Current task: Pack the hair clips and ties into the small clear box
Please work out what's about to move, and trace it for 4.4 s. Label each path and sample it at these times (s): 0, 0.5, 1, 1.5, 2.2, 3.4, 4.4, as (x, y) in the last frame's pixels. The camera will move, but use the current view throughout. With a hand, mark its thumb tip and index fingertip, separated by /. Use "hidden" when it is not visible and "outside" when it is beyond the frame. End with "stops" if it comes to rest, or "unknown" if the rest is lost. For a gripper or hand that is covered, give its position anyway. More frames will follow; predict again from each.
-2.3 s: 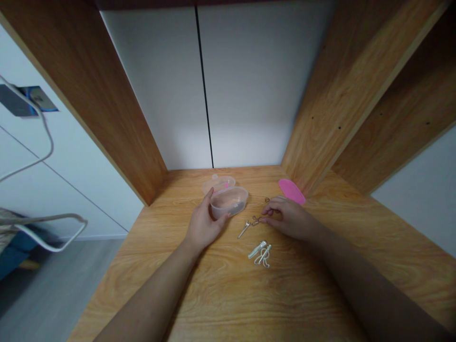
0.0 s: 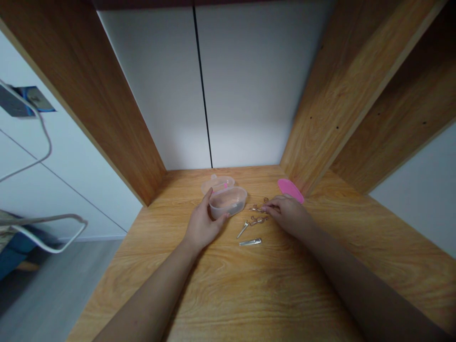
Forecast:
small clear box with hinged lid: (228, 200) (228, 200) (228, 200) (231, 202) (244, 215) (229, 201) (229, 201)
ornate gold hair clip: (257, 220) (257, 220) (257, 221) (258, 205) (248, 215) (231, 204) (232, 203)
looped gold hair clip: (258, 208) (256, 215) (258, 218) (256, 203) hidden hidden hidden
slim silver hair clip: (243, 229) (243, 229) (243, 229) (243, 229) (243, 229) (246, 242) (249, 242)
left hand: (227, 213)/(211, 189) (227, 214)/(212, 189) (227, 214)/(211, 190) (229, 217)/(215, 190) (241, 233)/(237, 197) (228, 214)/(212, 190) (228, 214)/(213, 189)
right hand: (263, 208)/(264, 210) (261, 214)/(262, 214) (264, 220)/(262, 218) (264, 206)/(261, 204) (252, 214)/(244, 209) (249, 239)/(249, 243) (258, 243)/(252, 242)

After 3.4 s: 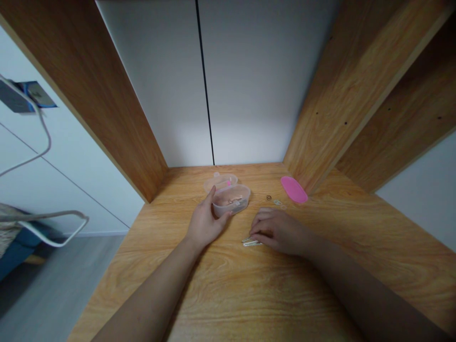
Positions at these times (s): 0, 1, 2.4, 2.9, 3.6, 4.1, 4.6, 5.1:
small clear box with hinged lid: (231, 199) (231, 198) (247, 214) (235, 201) (238, 202) (238, 202) (243, 205) (242, 206)
pink oval tray: (294, 189) (294, 189) (294, 189) (291, 188) (291, 187) (282, 184) (245, 198) (241, 202)
slim silver hair clip: (249, 240) (252, 240) (251, 217) (240, 204) (243, 206) (243, 206) hidden hidden
flat silver hair clip: (252, 244) (253, 242) (251, 220) (240, 206) (243, 207) (243, 207) hidden hidden
left hand: (230, 212)/(214, 187) (230, 212)/(215, 187) (242, 233)/(238, 195) (233, 216)/(220, 188) (234, 219)/(222, 189) (233, 219)/(224, 189) (234, 217)/(225, 190) (235, 218)/(229, 191)
right hand: (252, 237)/(251, 241) (260, 241)/(255, 241) (258, 211)/(255, 206) (289, 193)/(284, 190) (290, 197)/(288, 194) (292, 191)/(290, 191) (267, 201)/(262, 203) (262, 211)/(258, 209)

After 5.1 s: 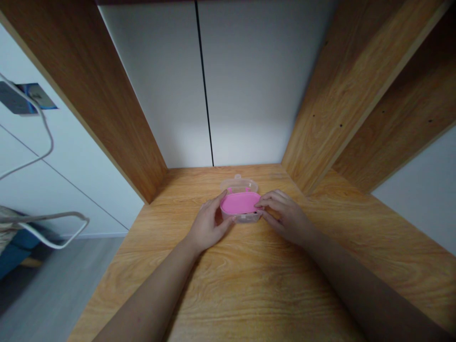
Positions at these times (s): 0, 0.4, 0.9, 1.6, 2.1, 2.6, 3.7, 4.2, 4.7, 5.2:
small pale blue hair tie: hidden hidden hidden hidden (276, 202) (276, 201) (255, 206) stops
left hand: (234, 218)/(228, 192) (236, 219)/(230, 192) (229, 207)/(230, 192) stops
right hand: (261, 211)/(257, 209) (256, 219)/(250, 208) (256, 217)/(242, 206) (271, 198)/(261, 189) (277, 200)/(277, 202) (279, 198)/(278, 199) (258, 207)/(252, 206) (261, 207)/(252, 202) (263, 210)/(254, 204) (265, 215)/(254, 206)

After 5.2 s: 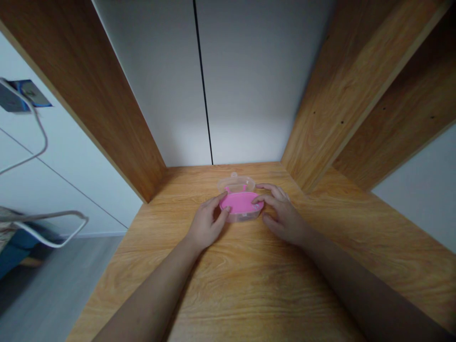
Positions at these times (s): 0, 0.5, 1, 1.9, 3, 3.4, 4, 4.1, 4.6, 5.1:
small black hair tie: (267, 196) (267, 196) (267, 196) (267, 197) (255, 197) (254, 199) (252, 195) stops
right hand: (265, 214)/(254, 204) (265, 214)/(253, 205) (273, 205)/(263, 195) (267, 198)/(266, 196) (260, 199)/(256, 198) (261, 197)/(254, 196) (264, 203)/(253, 198) (264, 203)/(252, 197) stops

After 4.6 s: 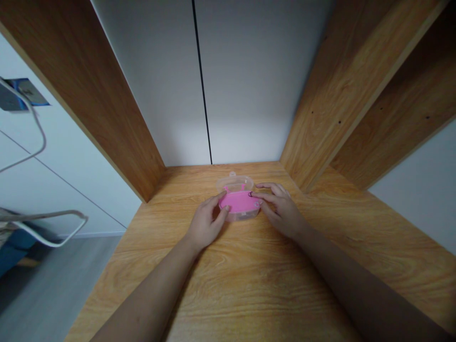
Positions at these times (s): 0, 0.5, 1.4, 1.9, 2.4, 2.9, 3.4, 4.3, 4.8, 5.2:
small pale yellow hair tie: hidden hidden (275, 200) (248, 202) stops
right hand: (261, 201)/(251, 196) (260, 201)/(248, 195) (276, 196)/(277, 198) (252, 202)/(250, 202) (259, 198)/(251, 195) (261, 200)/(252, 194) (262, 199)/(252, 194) (264, 202)/(255, 192) (282, 201)/(282, 203) (283, 204)/(285, 209)

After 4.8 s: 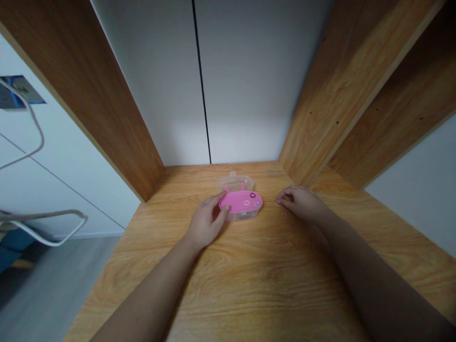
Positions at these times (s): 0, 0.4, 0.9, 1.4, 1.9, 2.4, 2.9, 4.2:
small pink hair tie: (284, 216) (284, 216) (284, 216) (283, 215) (279, 217) (242, 197) (238, 200) hidden
left hand: (229, 206)/(229, 193) (228, 206)/(229, 193) (228, 206)/(229, 193) (228, 206)/(229, 193) (228, 206)/(229, 192) (229, 207)/(228, 192) (229, 206)/(228, 192) (234, 215)/(232, 192)
right hand: (281, 201)/(281, 202) (282, 203)/(284, 208) (284, 214)/(287, 214) (285, 217)/(287, 218) (280, 217)/(286, 219) (248, 199)/(248, 202) (257, 181)/(253, 179) (249, 216)/(248, 199)

